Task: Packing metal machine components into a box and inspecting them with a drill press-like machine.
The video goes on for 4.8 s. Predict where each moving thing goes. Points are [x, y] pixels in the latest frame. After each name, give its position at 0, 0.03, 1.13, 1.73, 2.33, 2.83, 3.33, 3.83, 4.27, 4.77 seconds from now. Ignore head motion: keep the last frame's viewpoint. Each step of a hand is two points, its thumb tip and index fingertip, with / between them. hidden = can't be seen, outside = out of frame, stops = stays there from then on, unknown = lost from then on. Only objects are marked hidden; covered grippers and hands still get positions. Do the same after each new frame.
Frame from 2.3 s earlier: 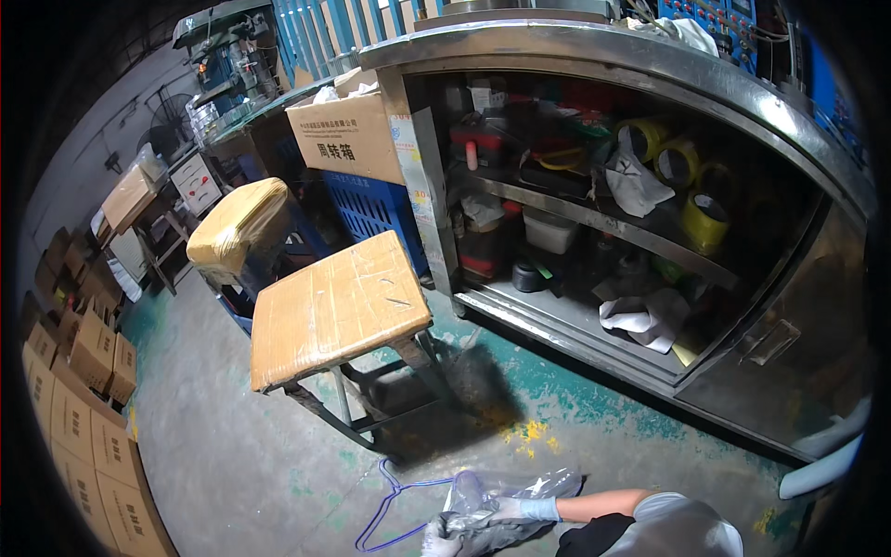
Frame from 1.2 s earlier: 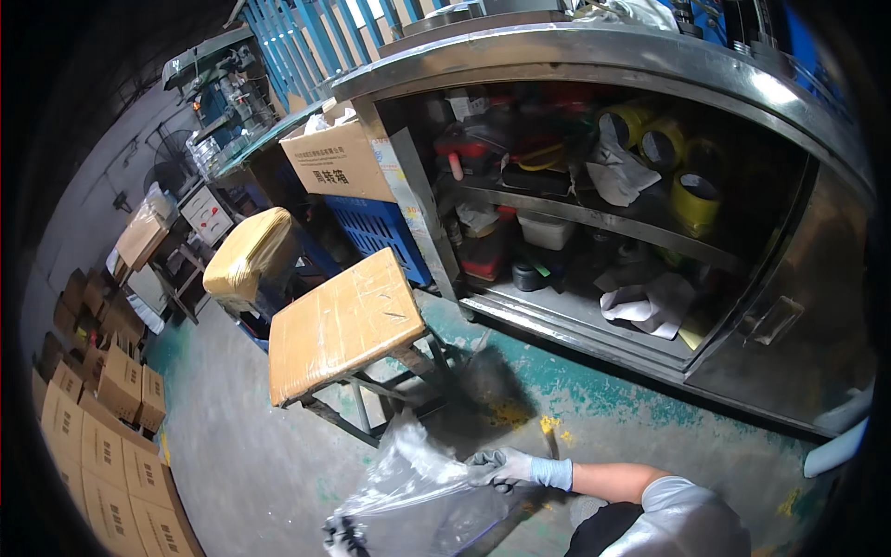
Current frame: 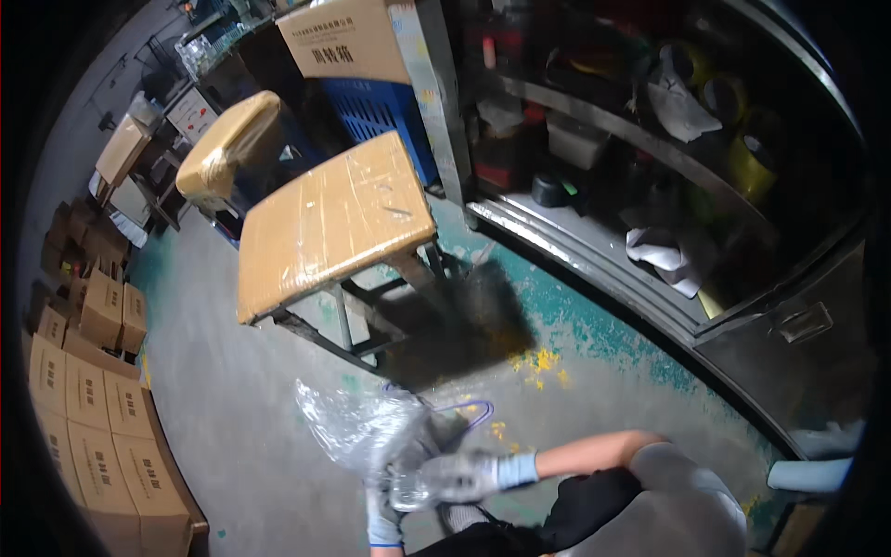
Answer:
clear plastic bag: [373, 434] [371, 439] [336, 459] [345, 456] [390, 432] [414, 432] [410, 431] [400, 424] [399, 424] [400, 439]
bunch of purple wire hangers: [457, 415] [457, 415] [432, 427] [526, 413] [554, 421] stops
left hand: [389, 478]/[395, 468] [376, 477]/[383, 469] [313, 475]/[306, 466] [305, 483]/[298, 477] [391, 470]/[394, 469] [429, 490]/[434, 486] [388, 496]/[379, 482] [395, 457]/[385, 437] [383, 465]/[374, 447] [361, 471]/[354, 451]
right hand: [448, 490]/[426, 475] [449, 481]/[429, 462] [467, 438]/[456, 433] [540, 454]/[534, 446] [572, 418]/[590, 400] [500, 416]/[503, 398] [444, 453]/[430, 438] [470, 512]/[441, 485] [436, 488]/[418, 465] [482, 502]/[454, 488]

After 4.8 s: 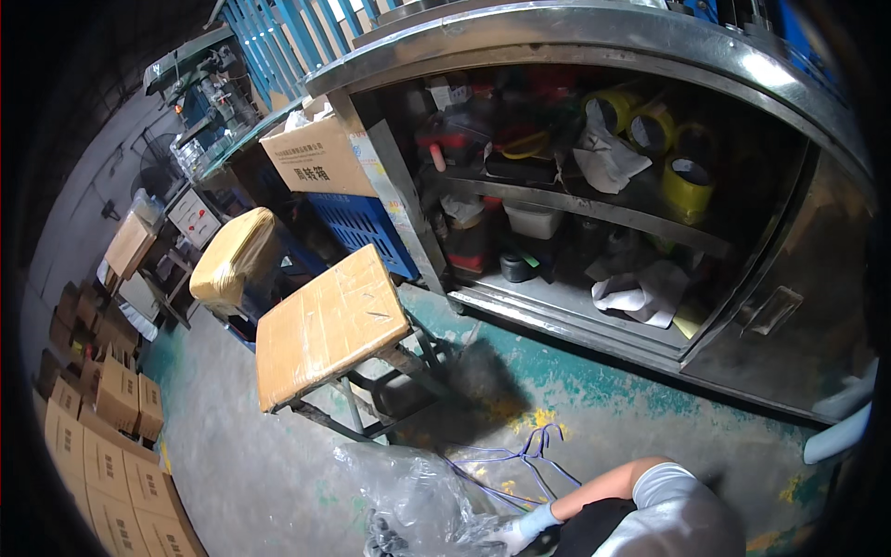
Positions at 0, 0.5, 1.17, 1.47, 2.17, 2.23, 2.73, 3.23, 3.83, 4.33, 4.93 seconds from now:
clear plastic bag: [418, 501] [425, 502] [423, 502] [431, 505] [424, 503] [425, 504] [413, 503] [398, 496] [424, 505] [436, 503] [480, 450]
bunch of purple wire hangers: [515, 468] [515, 468] [471, 444] [458, 439] [462, 435] [463, 433] [476, 435] [435, 483] [420, 513] [399, 487] [430, 473]
left hand: [383, 530]/[376, 514] [375, 541]/[361, 519] [395, 537]/[378, 521] [388, 530]/[391, 532] [380, 529]/[386, 529] [382, 529]/[386, 527] [376, 537]/[370, 527] [384, 529]/[377, 509] [381, 544]/[374, 530] [380, 522]/[376, 499] [430, 481]/[395, 437]
right hand: [502, 551]/[475, 541] [545, 453]/[563, 431] [548, 450]/[547, 448] [554, 438]/[555, 434] [522, 425]/[561, 380] [522, 426]/[561, 380] [563, 407]/[565, 397] [533, 473]/[506, 466] [435, 508]/[425, 495] [499, 425]/[504, 425] [621, 458]/[617, 453]

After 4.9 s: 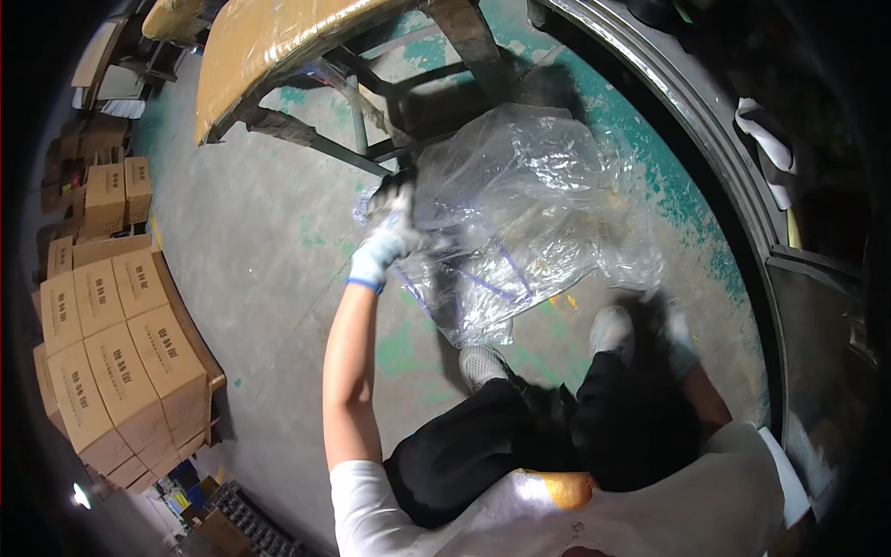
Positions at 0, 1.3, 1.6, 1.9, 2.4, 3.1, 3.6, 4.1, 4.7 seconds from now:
clear plastic bag: [518, 216] [509, 182] [526, 121] [581, 116] [542, 232] [555, 284] [537, 273] [562, 301] [590, 280]
bunch of purple wire hangers: [466, 262] [502, 269] [490, 222] [447, 224] [499, 317] [500, 303] hidden hidden hidden
left hand: [441, 243]/[405, 171] [436, 168]/[433, 143] [506, 130]/[505, 114] [583, 159]/[568, 121] [528, 271]/[536, 233] [543, 283]/[563, 262] [540, 295]/[539, 251] [500, 310]/[560, 283] [522, 329]/[566, 278]
right hand: [653, 298]/[650, 287] [560, 119]/[539, 118] [607, 124]/[611, 46] [535, 172]/[524, 134] [512, 257]/[496, 243] [581, 280]/[540, 232] [563, 200]/[539, 178] [516, 259]/[503, 258] [545, 237]/[520, 225]

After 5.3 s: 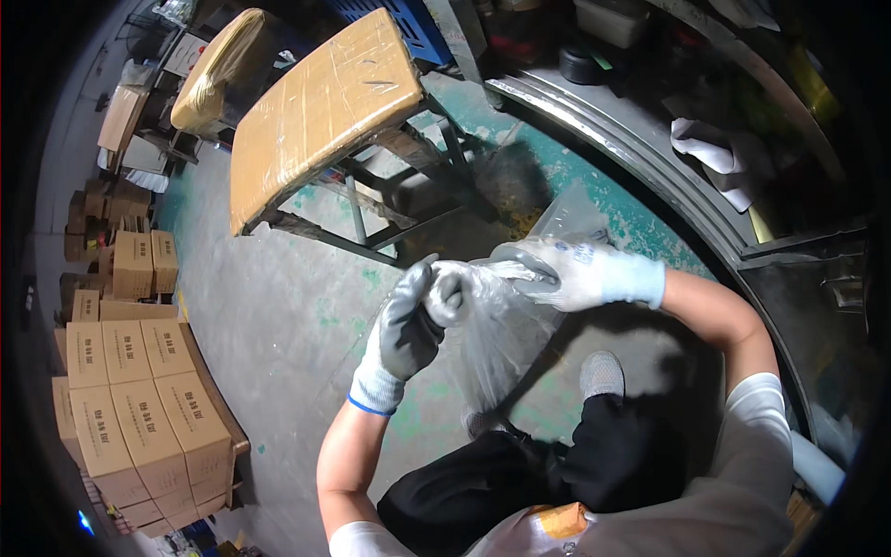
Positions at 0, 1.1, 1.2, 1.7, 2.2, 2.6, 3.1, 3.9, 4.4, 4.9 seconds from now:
clear plastic bag: [504, 313] [560, 341] [572, 341] [492, 303] [493, 306] [510, 300] [508, 292] [520, 295] [528, 301] [524, 294]
bunch of purple wire hangers: hidden hidden hidden [466, 295] [455, 316] [454, 313] [453, 309] [453, 305] [499, 304] [499, 360]
left hand: [416, 282]/[429, 258] [502, 357]/[495, 284] [516, 367]/[510, 284] [510, 340]/[525, 323] [520, 363]/[528, 327] [521, 351]/[485, 286] [524, 343]/[476, 280] [510, 338]/[477, 288] [508, 350]/[471, 283] [498, 341]/[475, 279]
right hand: [523, 292]/[507, 252] [525, 359]/[498, 338] [521, 355]/[501, 330] [533, 332]/[522, 293] [530, 336]/[522, 300] [530, 322]/[522, 284] [519, 315]/[514, 291] [522, 318]/[517, 311] [526, 326]/[526, 326] [516, 322]/[514, 313]

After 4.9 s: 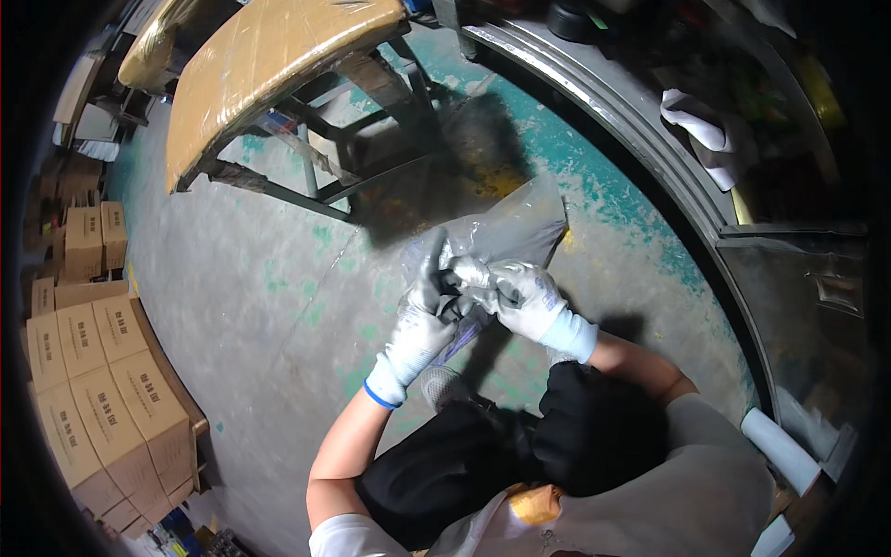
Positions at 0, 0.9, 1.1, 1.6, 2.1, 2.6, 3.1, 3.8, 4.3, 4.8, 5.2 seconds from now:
clear plastic bag: [494, 253] [515, 229] [489, 275] [538, 240] [551, 165] [652, 136] [762, 168] [736, 157] [779, 176] hidden hidden
bunch of purple wire hangers: [466, 327] hidden hidden [504, 256] [547, 145] [668, 135] [772, 190] [759, 177] hidden hidden hidden
steel sliding cabinet door: [819, 240] [819, 240] [819, 240] [819, 240] [819, 240] [819, 240] [819, 240] [819, 240] [819, 240] [819, 240] [854, 240]
left hand: [465, 306]/[441, 235] [473, 316]/[426, 238] [435, 339]/[396, 256] [446, 271]/[343, 192] [570, 323]/[572, 288] [608, 253]/[610, 220] [617, 255]/[620, 169] [434, 322]/[407, 271] [424, 327]/[399, 282] [438, 348]/[414, 308] [465, 377]/[458, 346]
right hand: [485, 285]/[482, 274] [469, 321]/[453, 266] [565, 259]/[528, 211] [567, 280]/[543, 273] [526, 320]/[542, 287] [542, 283]/[563, 244] [654, 175]/[671, 174] [647, 157]/[659, 156] [753, 160]/[760, 160] [757, 229]/[765, 218] [766, 224]/[772, 208]

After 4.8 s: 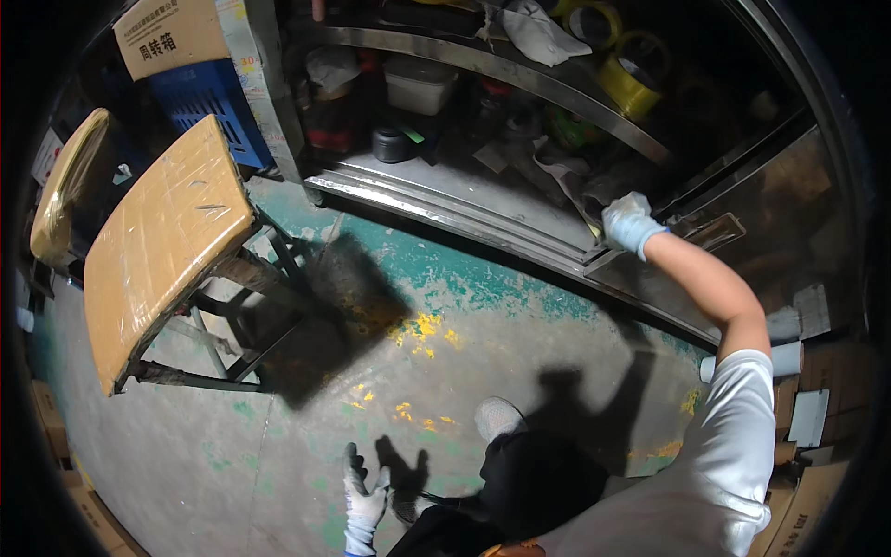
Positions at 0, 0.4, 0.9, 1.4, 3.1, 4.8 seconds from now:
steel sliding cabinet door: [710, 188] [702, 181] [484, 125] [486, 62] hidden hidden
left hand: [388, 474]/[352, 449] [425, 488]/[405, 466] [427, 530]/[428, 509] [454, 464]/[444, 459] unknown
right hand: [613, 239]/[618, 226] [619, 231]/[620, 214] [417, 140]/[419, 131] [428, 125]/[412, 121] [45, 304]/[59, 290] [91, 88]/[91, 90]

